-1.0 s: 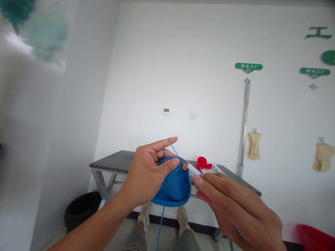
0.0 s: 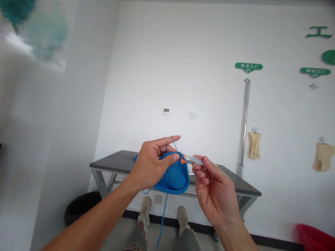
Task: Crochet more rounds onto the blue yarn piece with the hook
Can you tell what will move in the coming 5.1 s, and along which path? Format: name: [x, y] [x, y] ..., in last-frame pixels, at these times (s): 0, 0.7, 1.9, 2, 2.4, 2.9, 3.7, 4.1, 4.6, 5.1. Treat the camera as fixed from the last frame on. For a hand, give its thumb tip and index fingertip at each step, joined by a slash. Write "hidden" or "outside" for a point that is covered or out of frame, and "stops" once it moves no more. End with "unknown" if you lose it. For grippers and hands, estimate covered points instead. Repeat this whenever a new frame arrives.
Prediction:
blue crocheted piece: [173, 175] [177, 175] [167, 187] [166, 189] [162, 193] [163, 194] [176, 194] [177, 194] [176, 198] [175, 197]
gray crochet hook: [196, 160] [200, 179] [229, 183] [231, 185] [234, 181] [232, 179] [208, 171] [210, 169] [217, 173] [230, 177]
left hand: [184, 156]/[181, 137] [194, 155]/[182, 135] [186, 163]/[185, 147] [185, 165]/[186, 149] [186, 169]/[188, 158] [185, 172]/[189, 159] [193, 171]/[194, 158] [199, 170]/[196, 157] [197, 173]/[189, 151] [193, 171]/[189, 151]
right hand: [203, 157]/[196, 156] [192, 173]/[193, 161] [214, 181]/[208, 169] [215, 182]/[209, 171] [223, 183]/[214, 172] [225, 182]/[217, 172] [208, 169]/[202, 163] [211, 166]/[205, 161] [215, 172]/[209, 164] [225, 178]/[218, 169]

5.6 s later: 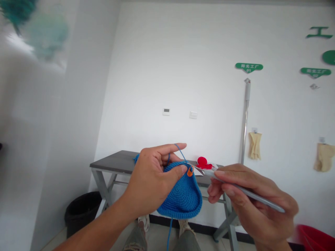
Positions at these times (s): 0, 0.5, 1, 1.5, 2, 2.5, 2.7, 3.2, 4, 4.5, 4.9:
blue crocheted piece: [182, 192] [184, 181] [186, 184] [188, 188] [180, 179] [176, 166] [179, 167] [176, 172] [175, 177] [169, 174] [168, 171]
gray crochet hook: [237, 188] [233, 185] [221, 185] [225, 187] [214, 189] [204, 169] [206, 170] [208, 181] [212, 190] [213, 186] [211, 180]
left hand: [192, 167]/[188, 146] [189, 158]/[187, 139] [196, 162]/[190, 142] [204, 160]/[191, 141] [205, 155]/[192, 137] [198, 146]/[187, 135] [199, 149]/[188, 138] [200, 157]/[188, 138] [200, 156]/[190, 141] [195, 154]/[186, 139] [185, 156]/[185, 142]
right hand: [220, 184]/[216, 175] [216, 182]/[214, 170] [207, 178]/[206, 168] [216, 180]/[214, 170] [203, 181]/[205, 171] [196, 169]/[195, 157] [196, 167]/[196, 155] [198, 176]/[199, 165] [201, 183]/[202, 174] [206, 181]/[202, 172] [215, 185]/[198, 175]

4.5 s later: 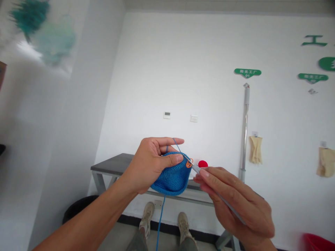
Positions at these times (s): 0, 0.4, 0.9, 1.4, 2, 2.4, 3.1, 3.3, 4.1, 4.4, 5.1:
blue crocheted piece: [171, 176] [169, 174] [167, 175] [181, 179] [174, 178] [170, 181] [161, 181] [160, 183] [163, 176] [176, 176] [180, 183]
gray crochet hook: [213, 188] [211, 181] [222, 175] [208, 179] [203, 185] [216, 184] [225, 186] [229, 189] [207, 165] [206, 163] [214, 169]
left hand: [195, 156]/[186, 142] [186, 159]/[186, 146] [183, 164]/[185, 156] [192, 158]/[187, 140] [197, 157]/[188, 141] [193, 159]/[187, 143] [183, 165]/[183, 157] [182, 168]/[179, 168] [184, 163]/[184, 156] [195, 161]/[191, 155] [196, 162]/[191, 151]
right hand: [206, 183]/[202, 173] [215, 186]/[198, 177] [218, 171]/[210, 166] [202, 170]/[201, 163] [194, 182]/[196, 171] [204, 184]/[204, 171] [214, 187]/[210, 174] [218, 190]/[210, 177] [208, 162]/[200, 160] [205, 160]/[202, 155] [212, 168]/[209, 159]

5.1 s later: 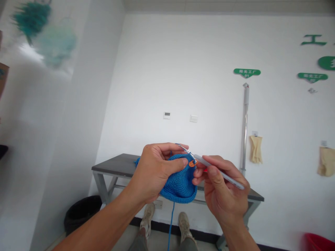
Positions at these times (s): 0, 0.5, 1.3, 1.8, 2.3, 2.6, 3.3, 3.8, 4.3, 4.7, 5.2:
blue crocheted piece: [179, 181] [177, 187] [176, 185] [178, 171] [182, 158] [181, 153] [180, 158] [177, 165] [172, 166] [170, 166] [167, 167]
gray crochet hook: [212, 167] [222, 173] [232, 180] [212, 174] [206, 158] [202, 153] [198, 164] [207, 174] [211, 176] [210, 180] [203, 171]
left hand: [195, 161]/[190, 151] [194, 164]/[190, 150] [191, 161]/[187, 147] [188, 153]/[184, 140] [189, 144]/[184, 119] [190, 139]/[184, 121] [195, 140]/[181, 123] [201, 141]/[185, 124] [194, 147]/[179, 123] [190, 150]/[177, 124] [184, 150]/[184, 129]
right hand: [210, 166]/[207, 158] [216, 173]/[211, 163] [217, 178]/[214, 167] [198, 171]/[198, 160] [200, 148]/[196, 146] [198, 146]/[194, 143] [191, 160]/[193, 150] [196, 168]/[197, 157] [200, 172]/[202, 159] [201, 175]/[195, 165] [205, 180]/[193, 171]

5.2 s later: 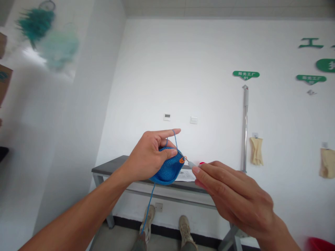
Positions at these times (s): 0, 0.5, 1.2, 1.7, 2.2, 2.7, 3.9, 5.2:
blue crocheted piece: [167, 168] [172, 166] [175, 159] [170, 161] [167, 163] [167, 165] [162, 175] [178, 158]
gray crochet hook: [202, 172] [203, 157] [197, 163] [208, 160] [219, 161] [224, 163] [239, 169] [214, 147]
left hand: [183, 151]/[183, 130] [185, 148]/[181, 126] [195, 140]/[183, 123] [189, 139]/[181, 123] [191, 140]/[183, 123] [189, 145]/[184, 127] [186, 156]/[191, 143] [196, 140]/[186, 125]
right hand: [204, 181]/[191, 172] [209, 153]/[200, 152] [189, 160]/[192, 149] [198, 158]/[199, 147] [208, 161]/[206, 151] [212, 163]/[206, 154] [225, 170]/[217, 160] [211, 141]/[206, 137]

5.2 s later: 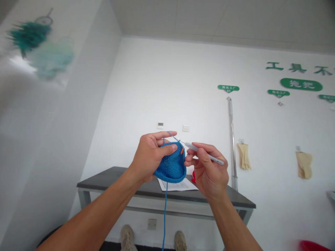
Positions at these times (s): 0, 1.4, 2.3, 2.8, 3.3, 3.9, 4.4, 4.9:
blue crocheted piece: [172, 165] [176, 146] [175, 147] [169, 150] [167, 152] [164, 156] [174, 156] [179, 155]
gray crochet hook: [202, 153] [194, 148] [191, 150] [198, 152] [193, 153] [206, 153] [198, 150] [193, 158]
left hand: [186, 147]/[178, 134] [182, 135]/[178, 125] [183, 134]/[180, 127] [180, 137]/[179, 128] [177, 142]/[179, 134] [178, 148]/[180, 144] [186, 143]/[184, 133] [191, 141]/[186, 135]
right hand: [199, 148]/[195, 145] [189, 144]/[187, 141] [186, 147]/[186, 141] [190, 151]/[187, 143] [188, 156]/[178, 151] [198, 153]/[194, 150] [197, 143]/[190, 144] [187, 157]/[189, 147]

